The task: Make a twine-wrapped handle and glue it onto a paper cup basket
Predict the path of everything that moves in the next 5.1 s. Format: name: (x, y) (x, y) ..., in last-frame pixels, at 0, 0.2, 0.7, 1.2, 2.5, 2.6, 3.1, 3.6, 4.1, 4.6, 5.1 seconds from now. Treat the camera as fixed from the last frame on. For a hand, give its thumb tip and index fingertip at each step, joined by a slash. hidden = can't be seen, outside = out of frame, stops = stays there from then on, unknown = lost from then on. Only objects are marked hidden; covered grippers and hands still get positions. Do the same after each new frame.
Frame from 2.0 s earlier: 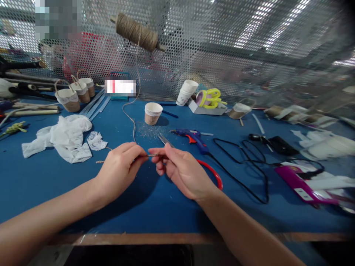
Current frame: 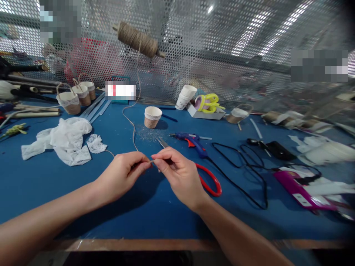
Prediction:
twine-wrapped handle: (151, 161) (149, 157) (146, 156) (146, 157) (149, 158) (148, 158) (147, 158) (146, 156) (150, 162) (151, 165) (151, 164)
left hand: (147, 163)/(147, 172) (146, 161)/(146, 168) (143, 157)/(144, 163) (141, 157)/(144, 161) (146, 159)/(144, 168) (145, 158)/(143, 167) (143, 157)/(144, 163) (142, 157)/(143, 163) (148, 162)/(143, 173) (151, 165)/(146, 178) (149, 166)/(146, 175)
right hand: (155, 160)/(152, 159) (160, 155)/(149, 153) (166, 145)/(149, 151) (164, 148)/(150, 153) (164, 150)/(149, 156) (166, 147)/(149, 154) (165, 147)/(150, 153) (159, 152)/(151, 153) (157, 155)/(154, 162) (152, 160)/(154, 169) (154, 156)/(158, 174)

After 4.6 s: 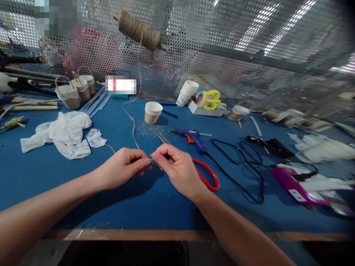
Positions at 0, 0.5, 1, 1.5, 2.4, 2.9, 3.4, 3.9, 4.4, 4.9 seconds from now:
twine-wrapped handle: (151, 159) (151, 158) (151, 158) (149, 156) (146, 157) (100, 160) (100, 160) (100, 160) (100, 160) (136, 153)
left hand: (151, 159)/(145, 172) (149, 160)/(146, 169) (146, 160)/(145, 166) (144, 156)/(143, 163) (144, 157)/(144, 160) (145, 152)/(146, 148) (143, 146)/(142, 150) (136, 138)/(134, 144) (160, 174)/(149, 172) (132, 152)/(133, 155)
right hand: (153, 154)/(154, 163) (155, 150)/(158, 168) (159, 145)/(156, 166) (160, 143)/(155, 161) (151, 152)/(155, 164) (164, 135)/(146, 151) (165, 136)/(146, 150) (159, 143)/(150, 152) (160, 141)/(165, 154) (157, 146)/(155, 149)

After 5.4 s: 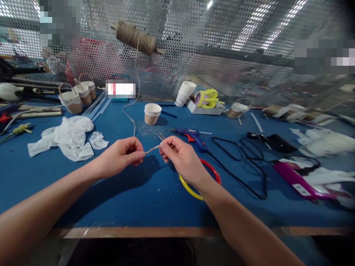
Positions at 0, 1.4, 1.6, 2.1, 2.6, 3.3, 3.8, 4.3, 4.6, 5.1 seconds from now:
twine-wrapped handle: (146, 153) (147, 153) (147, 153) (146, 153) (148, 156) (150, 156) (157, 136) (148, 147) stops
left hand: (145, 153)/(141, 156) (148, 153)/(142, 157) (149, 154)/(142, 157) (149, 154)/(143, 156) (150, 159)/(149, 161) (152, 159)/(149, 165) (139, 143)/(138, 150) (141, 148)/(143, 145) (141, 148)/(138, 149) (141, 152)/(137, 155)
right hand: (161, 142)/(163, 151) (163, 140)/(169, 149) (162, 141)/(166, 149) (168, 137)/(167, 152) (155, 150)/(160, 155) (158, 146)/(161, 153) (183, 125)/(181, 131) (154, 147)/(153, 145) (154, 145)/(153, 146) (148, 147)/(151, 147)

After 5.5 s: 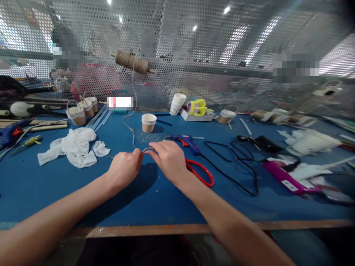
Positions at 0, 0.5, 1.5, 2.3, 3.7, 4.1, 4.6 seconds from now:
twine-wrapped handle: (146, 149) (148, 150) (150, 148) (152, 144) (150, 142) (148, 141) (152, 146)
left hand: (140, 154)/(136, 159) (142, 157)/(142, 160) (146, 153)/(148, 158) (150, 158)/(149, 162) (145, 155)/(147, 154) (144, 150)/(144, 151) (147, 157)/(143, 163)
right hand: (147, 150)/(151, 147) (152, 147)/(157, 148) (153, 147)/(156, 151) (156, 145)/(153, 147) (153, 150)/(153, 153) (152, 150)/(152, 154) (153, 151)/(149, 141)

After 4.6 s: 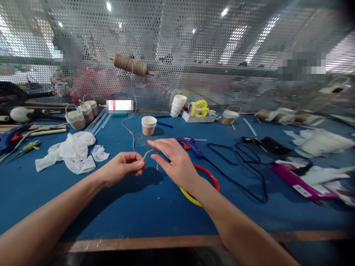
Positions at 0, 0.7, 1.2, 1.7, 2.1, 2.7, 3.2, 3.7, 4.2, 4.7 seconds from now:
twine-wrapped handle: (151, 150) (153, 148) (146, 151) (144, 150) (144, 150) (145, 153) (145, 154) (149, 145) (149, 139) (153, 105)
left hand: (146, 162)/(142, 168) (147, 161)/(146, 163) (141, 153)/(143, 158) (139, 148)/(143, 156) (139, 148)/(142, 158) (141, 152)/(142, 160) (143, 153)/(145, 160) (144, 159)/(141, 167) (143, 147)/(141, 150) (148, 111)/(148, 113)
right hand: (152, 155)/(148, 145) (155, 150)/(153, 145) (152, 155)/(150, 163) (151, 161)/(153, 169) (154, 159)/(155, 168) (151, 158)/(148, 160) (151, 158)/(149, 160) (156, 150)/(154, 151) (155, 144)/(156, 146) (157, 110)/(157, 110)

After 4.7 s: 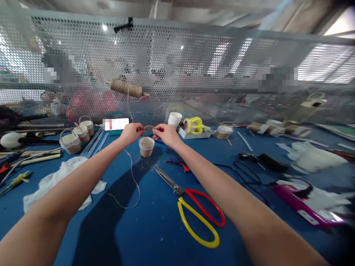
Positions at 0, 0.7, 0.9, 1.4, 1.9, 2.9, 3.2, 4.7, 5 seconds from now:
twine-wrapped handle: (149, 126) (147, 133) (147, 133) (145, 140) (140, 153) (154, 172) (153, 176) (159, 200) (155, 196)
twine-wrapped paper cup: (146, 146) (146, 146) (146, 147) (145, 159) (142, 168) stops
left hand: (144, 132)/(144, 134) (141, 139)/(142, 141) (141, 139)/(142, 140) (140, 152)/(139, 153) (138, 168)/(136, 171) (148, 199)/(144, 203) (151, 206)/(148, 210) (145, 200)/(142, 211) (146, 198)/(142, 212)
right hand: (153, 131)/(153, 132) (152, 137)/(151, 139) (152, 140)/(151, 139) (151, 149)/(147, 150) (144, 155)/(141, 156) (152, 182)/(153, 186) (146, 191)/(153, 201) (148, 197)/(147, 203) (148, 195)/(148, 202)

